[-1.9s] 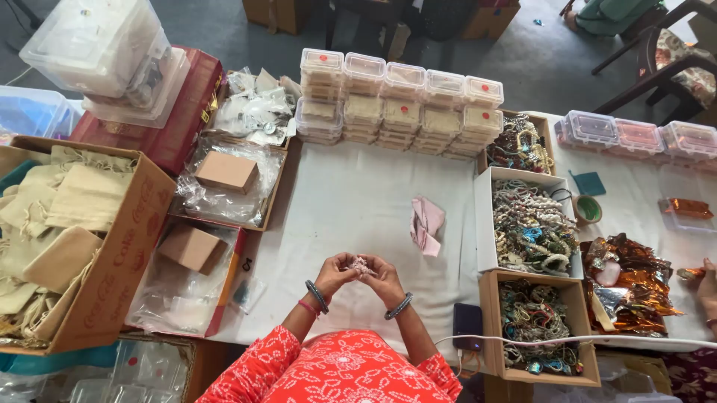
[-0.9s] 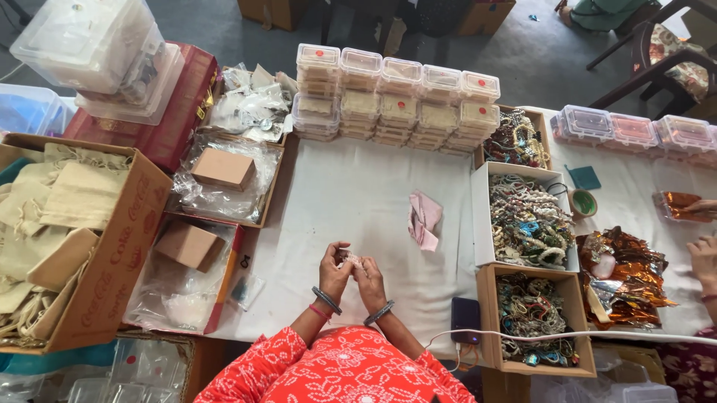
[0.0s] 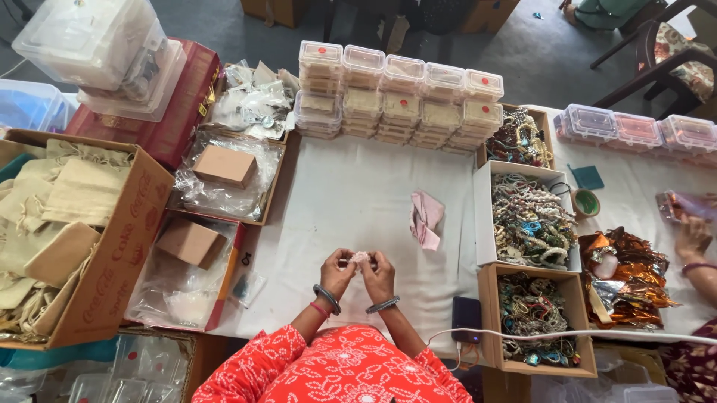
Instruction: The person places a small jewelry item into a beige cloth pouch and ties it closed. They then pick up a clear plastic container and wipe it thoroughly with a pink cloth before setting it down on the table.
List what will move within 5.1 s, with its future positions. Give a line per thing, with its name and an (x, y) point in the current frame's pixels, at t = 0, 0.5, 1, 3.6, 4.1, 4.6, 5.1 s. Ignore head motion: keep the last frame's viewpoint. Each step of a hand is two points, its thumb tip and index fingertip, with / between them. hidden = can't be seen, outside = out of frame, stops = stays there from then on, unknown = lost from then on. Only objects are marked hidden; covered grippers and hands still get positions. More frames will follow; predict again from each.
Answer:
beige drawstring cloth pouch: (63, 253) (63, 253) (63, 253) (63, 253) (63, 253) (62, 256) outside
left hand: (356, 260)/(355, 257) (351, 260)/(350, 252) (358, 252)/(356, 246) outside (236, 292)/(221, 269) (51, 265)/(15, 259) outside
right hand: (363, 259)/(364, 258) (362, 260)/(361, 259) (369, 254)/(373, 252) (392, 253)/(393, 250) (394, 246)/(396, 244) stops

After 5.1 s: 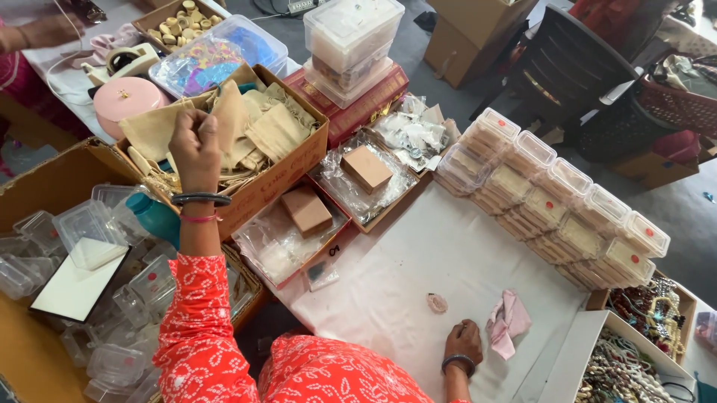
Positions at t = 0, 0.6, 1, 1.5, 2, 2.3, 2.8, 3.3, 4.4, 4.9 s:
beige drawstring cloth pouch: (227, 115) (425, 249) (413, 269) (405, 284) (388, 294) stops
left hand: (214, 117)/(211, 124) (401, 234)/(418, 238) (395, 258)/(404, 259) (387, 270)/(399, 272) (413, 309)/(400, 306) (406, 303)/(398, 302) (404, 303)/(399, 305) (400, 299)/(393, 298) (350, 300)/(353, 294) (336, 253)/(336, 249)
right hand: (463, 324)/(465, 323) (441, 316)/(437, 312) (430, 303)/(430, 295) (416, 303)/(415, 297) (406, 313)/(406, 307) (407, 312)/(405, 304) (406, 311)/(408, 305) (410, 314)/(410, 311) (438, 340)/(440, 336) (447, 378)/(450, 374)

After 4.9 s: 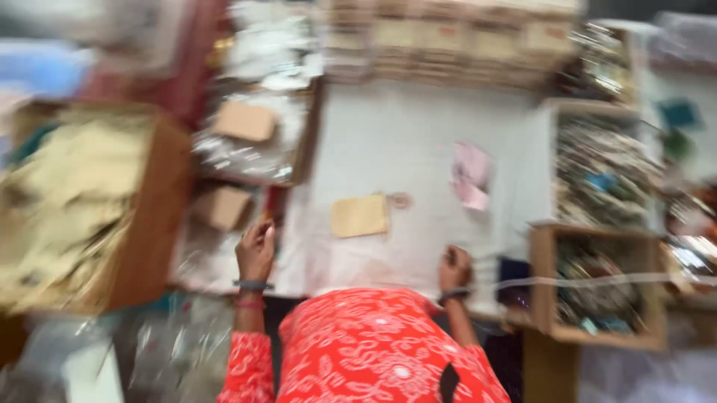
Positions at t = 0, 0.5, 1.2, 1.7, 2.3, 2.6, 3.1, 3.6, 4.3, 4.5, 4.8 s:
left hand: (272, 228)/(271, 224) (216, 267)/(201, 259) (228, 238)/(228, 238) (204, 242)/(206, 240) (208, 250)/(204, 241) (222, 250)/(218, 250) (209, 231)/(208, 232) (239, 291)/(226, 267) (230, 242)/(224, 231) (245, 233)/(242, 225) (264, 208)/(259, 208)
right hand: (449, 252)/(450, 247) (427, 242)/(426, 234) stops

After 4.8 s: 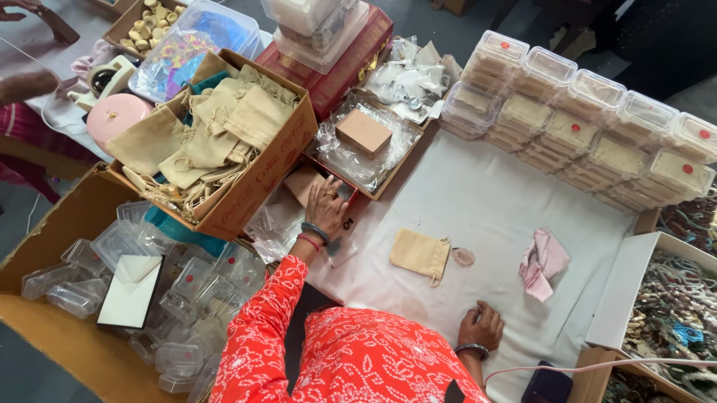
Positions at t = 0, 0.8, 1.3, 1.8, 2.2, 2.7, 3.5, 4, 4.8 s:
small clear plastic bag: hidden (332, 191) (382, 215) (435, 247) (442, 260) (444, 265) (453, 267) stops
left hand: (347, 207)/(342, 205) (328, 184)/(325, 180) (368, 210)/(370, 208) (426, 237)/(427, 237) (437, 249)/(441, 237) (433, 248)/(436, 247) (452, 270)/(452, 266) (448, 269)/(445, 269) (444, 280)/(457, 262)
right hand: (479, 309)/(480, 301) (480, 313)/(481, 304) (446, 273)/(448, 265) (434, 259)/(436, 258) (456, 268)/(456, 264) (462, 273)/(460, 271) (459, 274)/(454, 268) (448, 275)/(445, 273) (450, 275)/(456, 275)

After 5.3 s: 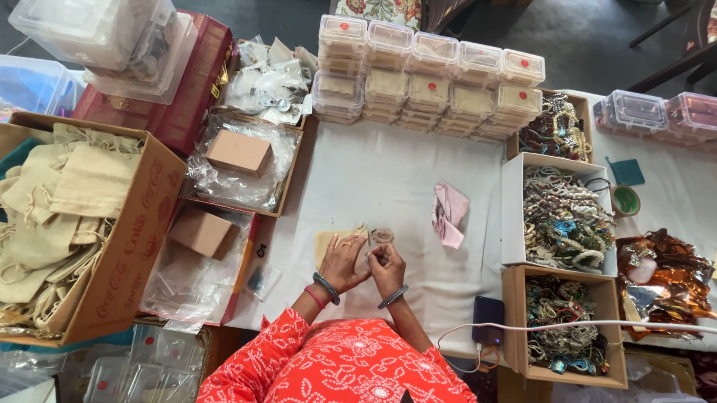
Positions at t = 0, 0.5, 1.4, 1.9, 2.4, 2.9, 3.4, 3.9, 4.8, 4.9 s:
pale pink bead bracelet: (383, 235) (383, 235) (378, 240) (390, 242) (387, 245) (379, 250) (375, 253) (373, 254) (383, 251) (382, 249)
small clear plastic bag: (365, 253) (354, 250) (353, 247) (353, 247) (372, 249) (374, 254) (374, 255) (374, 255) (381, 251) (381, 250)
left hand: (372, 271)/(365, 239) (364, 262)/(353, 232) (365, 260)/(355, 225) (365, 260)/(355, 224) (379, 262)/(375, 227) (378, 271)/(380, 236) (380, 269)/(381, 236) (381, 266)/(382, 230) (381, 267)/(376, 227) (378, 252)/(369, 237)
right hand: (369, 253)/(374, 253) (402, 237)/(405, 233) (378, 244)/(382, 236) (393, 241)/(395, 239) (388, 244)/(387, 240) (380, 255)/(382, 245) (380, 253)/(385, 246) (382, 254)/(380, 244) (392, 250)/(392, 251) (394, 248)/(394, 249)

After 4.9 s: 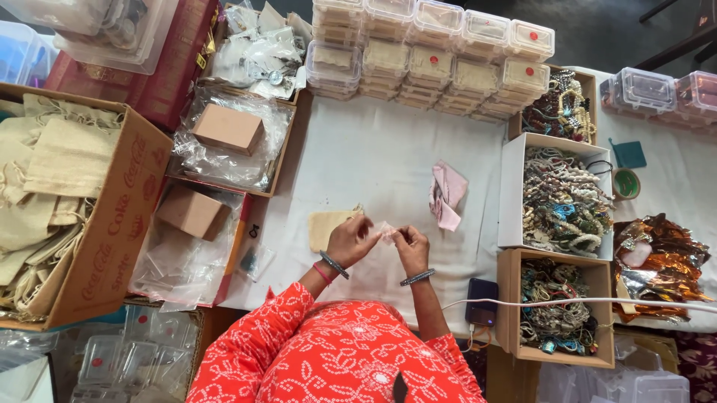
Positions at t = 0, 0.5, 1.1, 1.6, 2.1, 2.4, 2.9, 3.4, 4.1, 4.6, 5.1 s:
pale pink bead bracelet: (384, 233) (379, 230) (377, 234) (376, 237) (371, 243) (389, 233) (404, 229) (409, 228) (406, 233) (383, 232) (371, 234)
small clear plastic bag: (382, 233) (378, 229) (379, 233) (374, 236) (370, 242) (390, 232) (406, 228) (411, 227) (408, 233) (381, 230) (370, 232)
left hand: (379, 235)/(371, 220) (372, 226)/(370, 231) (376, 232)/(371, 236) (363, 228)/(370, 231) (360, 227)/(365, 238) (329, 216)/(340, 223) (349, 235)/(349, 233) (318, 259)/(314, 265) (369, 233)/(358, 227) (357, 231)/(355, 230) (348, 227)/(344, 228)
right hand: (394, 231)/(394, 232) (387, 236)/(388, 228) (383, 232)/(388, 231) (390, 233)/(388, 228) (376, 241)/(378, 240) (395, 232)/(397, 230) (411, 236)/(420, 229) (415, 232)/(425, 231) (411, 233)/(415, 234) (385, 233)/(389, 226) (377, 233)/(380, 226)

